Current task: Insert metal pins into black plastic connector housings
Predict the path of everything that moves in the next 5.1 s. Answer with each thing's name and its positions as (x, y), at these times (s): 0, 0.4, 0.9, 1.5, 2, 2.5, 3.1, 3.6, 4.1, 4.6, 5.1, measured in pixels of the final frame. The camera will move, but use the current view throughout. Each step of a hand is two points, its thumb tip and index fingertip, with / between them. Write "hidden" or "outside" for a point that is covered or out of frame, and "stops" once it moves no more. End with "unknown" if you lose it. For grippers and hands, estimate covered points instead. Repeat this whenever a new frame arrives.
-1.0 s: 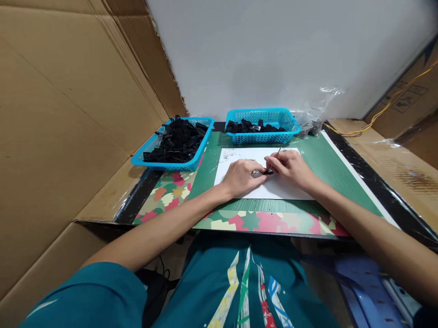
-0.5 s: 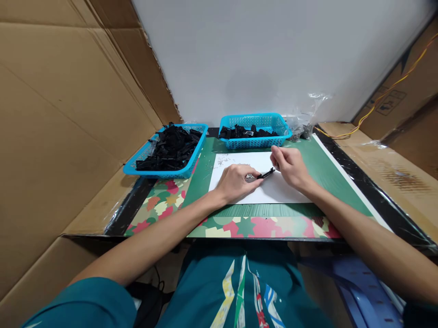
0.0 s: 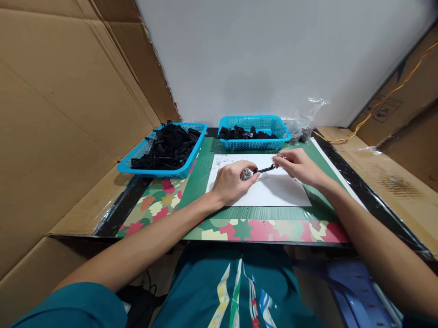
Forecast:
black plastic connector housing: (265, 169) (254, 161) (256, 163) (249, 169) (250, 169) (251, 180) (270, 186) (255, 156) (260, 156) (261, 158) (265, 164)
left hand: (258, 174)/(256, 170) (253, 167)/(250, 163) (259, 169)/(260, 171) (263, 170)/(257, 176) (264, 175)/(258, 178) (258, 167)/(258, 174) (267, 194)/(267, 188) (258, 164)/(256, 156) (259, 166)/(264, 159) (259, 167)/(265, 160) (257, 165)/(267, 166)
right hand: (271, 159)/(277, 171) (266, 177)/(267, 179) (264, 171)/(267, 173) (262, 170)/(259, 172) (259, 172)/(260, 177) (262, 165)/(264, 171) (267, 158)/(269, 163) (269, 165)/(266, 167) (266, 171)/(261, 171) (266, 171)/(261, 173) (265, 172)/(259, 175)

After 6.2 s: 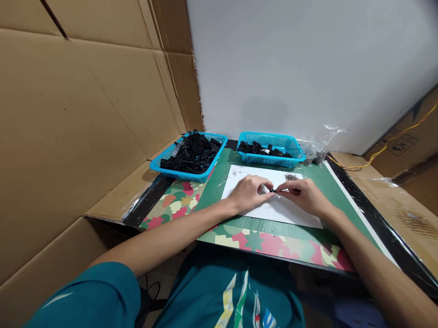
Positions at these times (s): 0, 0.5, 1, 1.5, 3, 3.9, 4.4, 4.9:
black plastic connector housing: (272, 190) (279, 193) (274, 193) (274, 193) (264, 148) hidden hidden hidden
thin metal pick tool: hidden (292, 186) (288, 181) (285, 176) hidden hidden hidden hidden
left hand: (275, 195)/(274, 190) (271, 195)/(274, 192) (272, 197)/(274, 194) (273, 197)/(274, 195) (268, 150)/(271, 147) (213, 140)/(216, 143) (211, 152)/(212, 150) (217, 116)/(218, 113)
right hand: (278, 190)/(276, 194) (292, 171)/(283, 182) (279, 176)/(280, 186) (276, 181)/(280, 191) (287, 171)/(290, 185) (283, 177)/(290, 192) (284, 178)/(295, 194) (274, 181)/(274, 190)

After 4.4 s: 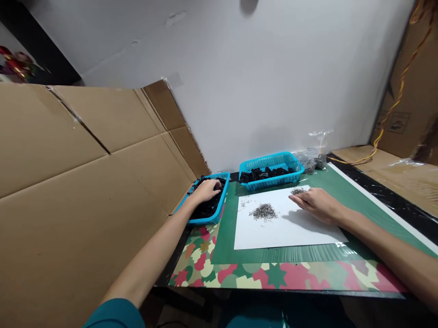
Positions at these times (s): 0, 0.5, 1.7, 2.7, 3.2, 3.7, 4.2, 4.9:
black plastic connector housing: hidden (216, 169) (257, 192) (259, 191) (269, 198) (270, 198) (274, 200) (274, 196)
left hand: (222, 189)/(222, 188) (215, 162)/(215, 159) (264, 193)/(264, 186) (266, 193)/(265, 185) (278, 201)/(280, 210) (277, 205)/(280, 213) (281, 209)/(282, 215) (279, 207)/(278, 185)
right hand: (290, 196)/(308, 208) (282, 202)/(286, 210) (288, 210)/(288, 214) (289, 213)/(292, 215) (276, 199)/(280, 202) (277, 202)/(281, 204) (278, 205)/(283, 208) (284, 204)/(281, 206)

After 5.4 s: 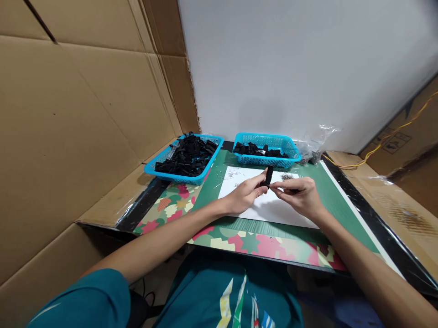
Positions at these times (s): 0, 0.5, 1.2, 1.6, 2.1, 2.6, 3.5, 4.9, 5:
black plastic connector housing: (269, 177) (272, 190) (268, 188) (275, 196) (270, 198) (270, 198) (261, 175) stops
left hand: (271, 189)/(280, 179) (271, 187)/(285, 186) (270, 192)/(269, 186) (270, 200)/(270, 195) (269, 201)/(271, 199) (269, 201)/(267, 204) (263, 179)/(259, 177) (270, 191)/(273, 194) (270, 192)/(273, 196)
right hand: (275, 190)/(270, 190) (272, 193)/(269, 188) (273, 190)/(271, 188) (298, 164)/(281, 168) (272, 179)/(274, 193) (269, 183)/(274, 198) (291, 181)/(297, 187) (296, 191)/(300, 193) (296, 191)/(301, 194)

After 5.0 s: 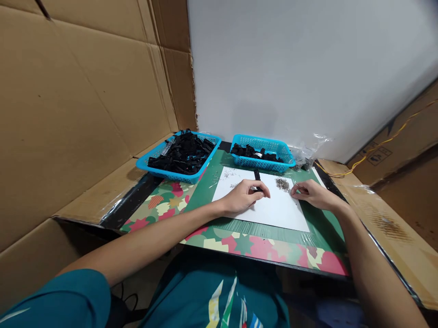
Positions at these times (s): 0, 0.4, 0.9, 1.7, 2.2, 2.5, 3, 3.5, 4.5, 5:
black plastic connector housing: (257, 179) (260, 178) (268, 193) (266, 186) (269, 194) (263, 185) (260, 187) (266, 199) stops
left hand: (266, 195)/(269, 198) (268, 190)/(268, 193) (270, 194)/(268, 203) (269, 195)/(270, 201) (279, 207)/(272, 208) (275, 194)/(269, 198) (271, 193)/(271, 191) (276, 204)/(273, 198) (278, 207)/(272, 212) (278, 208)/(275, 207)
right hand: (290, 195)/(293, 198) (291, 193)/(295, 196) (290, 197)/(294, 201) (289, 199)/(293, 202) (276, 208)/(277, 207) (275, 197)/(273, 197) (272, 192)/(274, 196) (277, 197)/(282, 201) (275, 200)/(279, 204) (273, 198)/(275, 205)

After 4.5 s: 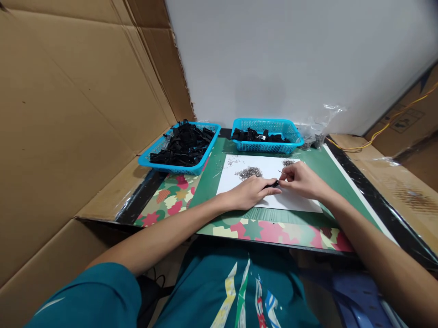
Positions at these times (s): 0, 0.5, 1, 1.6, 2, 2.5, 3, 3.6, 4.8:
black plastic connector housing: (273, 184) (273, 184) (272, 186) (269, 173) (269, 175) (269, 184) stops
left hand: (284, 190)/(278, 195) (284, 191)/(282, 190) (283, 192)/(282, 190) (277, 174)/(279, 168) (277, 178)/(277, 165) (274, 187)/(278, 177) (279, 191)/(280, 186) (282, 192)/(273, 192) (273, 190)/(272, 187)
right hand: (281, 183)/(285, 187) (278, 181)/(281, 188) (276, 180)/(278, 185) (278, 170)/(279, 175) (280, 169)/(283, 174) (284, 187)/(287, 190) (281, 187)/(283, 190) (276, 184)/(282, 191) (274, 164)/(278, 181)

